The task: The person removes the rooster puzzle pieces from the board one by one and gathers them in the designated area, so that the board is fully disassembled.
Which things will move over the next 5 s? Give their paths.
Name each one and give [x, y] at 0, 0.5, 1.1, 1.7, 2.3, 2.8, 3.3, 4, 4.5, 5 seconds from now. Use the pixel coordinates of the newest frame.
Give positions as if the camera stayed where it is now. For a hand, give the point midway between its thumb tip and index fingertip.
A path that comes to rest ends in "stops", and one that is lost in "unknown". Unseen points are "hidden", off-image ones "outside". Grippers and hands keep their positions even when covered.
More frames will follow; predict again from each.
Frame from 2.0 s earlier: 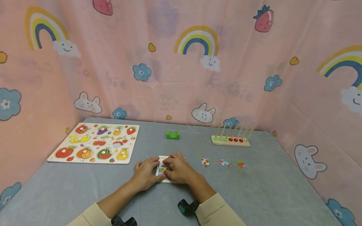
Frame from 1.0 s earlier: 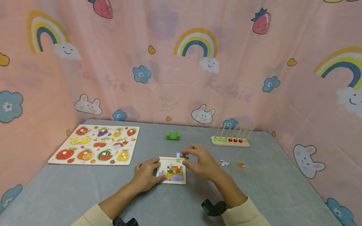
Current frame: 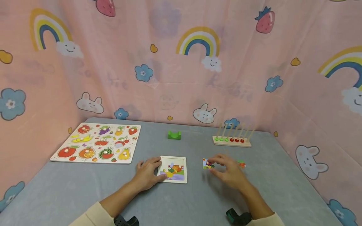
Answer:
lavender, green and maroon edge puzzle piece: [208, 164] [208, 172] [208, 174] stops
right hand: [213, 164] [213, 171] [213, 173] [211, 155] [195, 147] [182, 147] [177, 157] [176, 168] [180, 165] [177, 165]

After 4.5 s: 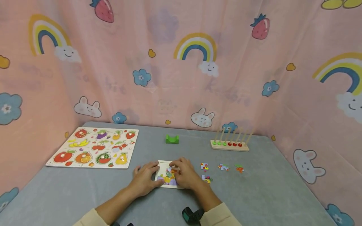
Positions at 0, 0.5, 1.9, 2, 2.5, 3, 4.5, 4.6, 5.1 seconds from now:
multicolored green and orange puzzle piece: [170, 171] [169, 172] [202, 164] [204, 164] [221, 165] [225, 169] [227, 180] stops
right hand: [178, 169] [175, 169] [206, 162] [210, 163] [225, 163] [231, 166] [230, 164] [229, 161] [208, 151]

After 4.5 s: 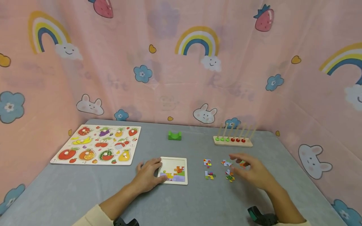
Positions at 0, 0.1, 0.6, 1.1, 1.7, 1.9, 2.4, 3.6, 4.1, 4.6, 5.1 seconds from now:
orange edge puzzle piece: [179, 169] [179, 169] [179, 169] [179, 169] [179, 169] [179, 169] [179, 169] [180, 169] [180, 164] [188, 160] [199, 159]
right hand: [233, 161] [232, 158] [211, 148] [194, 145] [185, 156] [184, 159] [183, 166] [184, 168] [186, 161] [194, 158] [206, 157]

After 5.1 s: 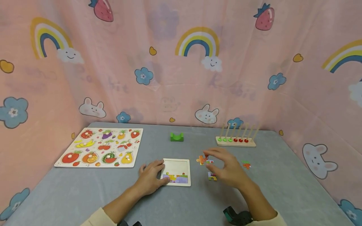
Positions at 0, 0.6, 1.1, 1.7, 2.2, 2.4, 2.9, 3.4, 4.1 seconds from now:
orange edge puzzle piece: [202, 160] [225, 160] [238, 162] [248, 167] [249, 173] [248, 176] stops
right hand: [209, 158] [231, 159] [243, 161] [254, 166] [254, 170] [253, 173] [254, 174] [249, 155] [207, 152]

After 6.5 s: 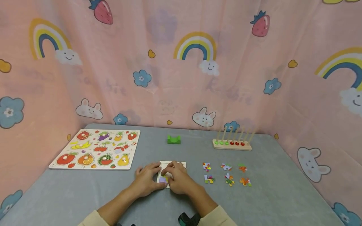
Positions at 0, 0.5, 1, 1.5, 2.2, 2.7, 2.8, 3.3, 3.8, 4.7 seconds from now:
purple and yellow corner puzzle piece: [163, 180] [162, 179] [163, 178] [163, 177] [168, 173] [181, 171] [184, 171] [200, 174] [209, 181] [211, 191]
right hand: [171, 176] [169, 175] [169, 176] [170, 173] [174, 170] [187, 169] [190, 169] [205, 173] [215, 179] [216, 189]

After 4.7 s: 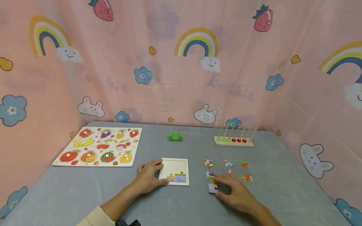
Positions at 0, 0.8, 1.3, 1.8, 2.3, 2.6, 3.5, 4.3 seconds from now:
right hand: [218, 185] [218, 180] [212, 164] [192, 155] [180, 157] [179, 162] [179, 178] [182, 176]

